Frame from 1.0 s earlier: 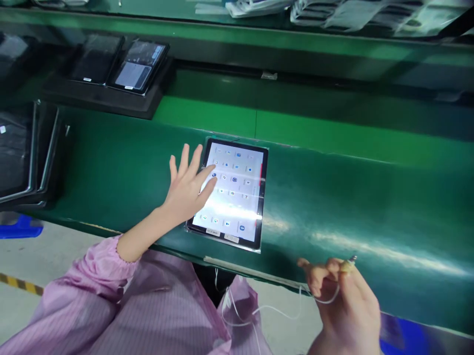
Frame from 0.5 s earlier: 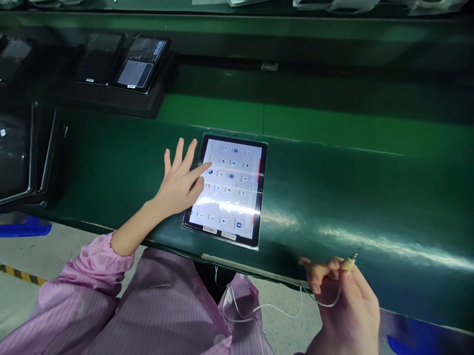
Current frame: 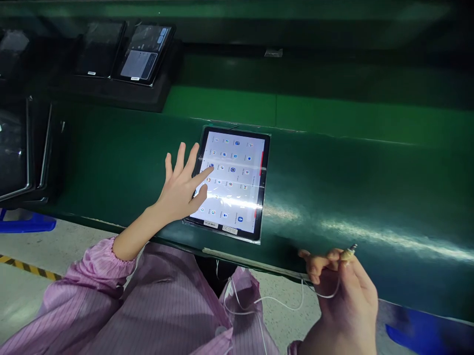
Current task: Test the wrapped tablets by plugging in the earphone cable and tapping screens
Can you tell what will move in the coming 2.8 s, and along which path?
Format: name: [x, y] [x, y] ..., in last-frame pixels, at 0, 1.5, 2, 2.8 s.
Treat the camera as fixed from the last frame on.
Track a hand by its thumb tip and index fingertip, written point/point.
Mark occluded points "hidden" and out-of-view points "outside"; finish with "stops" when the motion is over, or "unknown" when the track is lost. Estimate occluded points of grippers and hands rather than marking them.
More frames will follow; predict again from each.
white earphone cable: [302, 294] [266, 233] [265, 233] [263, 236]
left hand: [204, 184]/[214, 169] [201, 158]/[202, 136] [201, 158]/[203, 134] [205, 160]/[205, 129]
right hand: [342, 260]/[325, 260] [285, 138]/[279, 141] [281, 137]/[275, 141] [276, 138]/[271, 141]

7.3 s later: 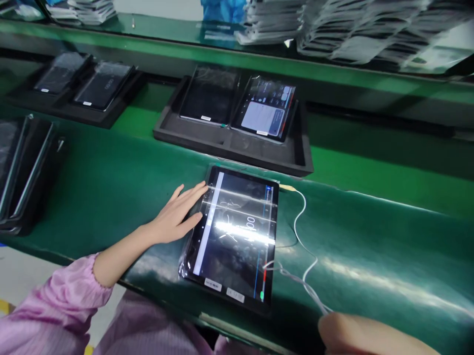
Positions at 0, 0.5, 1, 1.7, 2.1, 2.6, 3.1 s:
white earphone cable: hidden hidden [296, 289] [282, 285] [277, 286] [265, 264] [264, 258]
plastic-wrapped tablet: [234, 235] [236, 233] [236, 233] [225, 230] [225, 230] [218, 234] [213, 231]
left hand: [202, 213]/[210, 188] [216, 219]/[211, 181] [212, 213]/[211, 182] [196, 201]/[203, 192] [191, 198]/[195, 199] [192, 205]/[202, 193] [190, 203]/[198, 191]

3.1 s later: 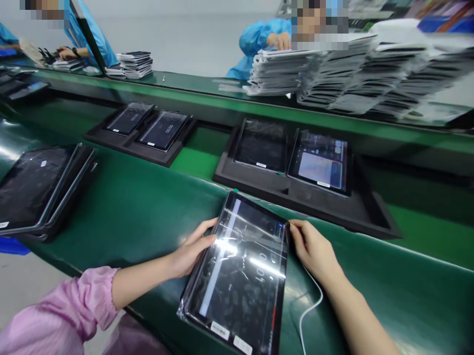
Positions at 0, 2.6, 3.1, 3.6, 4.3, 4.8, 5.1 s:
white earphone cable: [304, 318] hidden hidden outside outside [351, 349] [351, 347]
plastic-wrapped tablet: [241, 271] outside stops
black foam tray: [143, 133] [174, 143] [195, 169] [202, 279] stops
plastic-wrapped tablet: [129, 118] [155, 124] [170, 142] [169, 224] [175, 218] stops
plastic-wrapped tablet: [163, 129] [199, 136] [228, 161] [271, 300] [278, 296] [281, 293] [283, 291]
left hand: [218, 235]/[222, 222] [170, 167]/[166, 161] [195, 195]/[187, 191] outside [263, 311]/[265, 276] [264, 283]/[247, 233] [265, 272]/[241, 220]

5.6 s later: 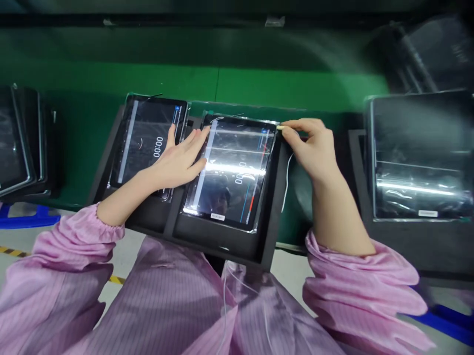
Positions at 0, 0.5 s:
left hand: [204, 160]/[207, 130] [195, 178]/[208, 159]
right hand: [285, 130]/[281, 127] [236, 296]/[219, 288]

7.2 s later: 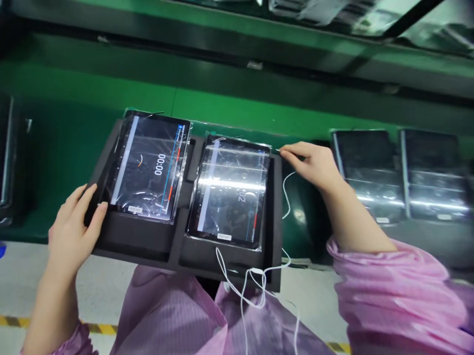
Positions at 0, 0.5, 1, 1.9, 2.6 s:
white earphone cable: [278, 264] [260, 253] [241, 242] [232, 214] [234, 225]
black foam tray: [187, 202] [191, 202] [207, 199] [207, 209] [207, 209]
plastic-wrapped tablet: [148, 166] [149, 170] [162, 175] [164, 175] [167, 172]
plastic-wrapped tablet: [230, 191] [224, 199] [238, 199] [240, 184] [240, 184]
left hand: [102, 205]/[96, 182] [102, 202]/[101, 187] [128, 207]/[121, 190] [138, 147]/[135, 134] [138, 142]/[141, 131]

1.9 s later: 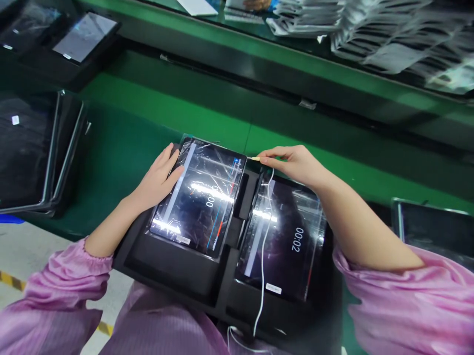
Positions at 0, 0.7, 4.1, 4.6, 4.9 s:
white earphone cable: [263, 261] [261, 272] hidden [238, 232] [233, 238]
plastic-wrapped tablet: [199, 197] [202, 196] [208, 190] [203, 196] [200, 201]
left hand: [183, 167]/[179, 149] [183, 161]/[185, 148] [184, 191]/[188, 157] [184, 191]/[184, 152] [184, 183]/[182, 152]

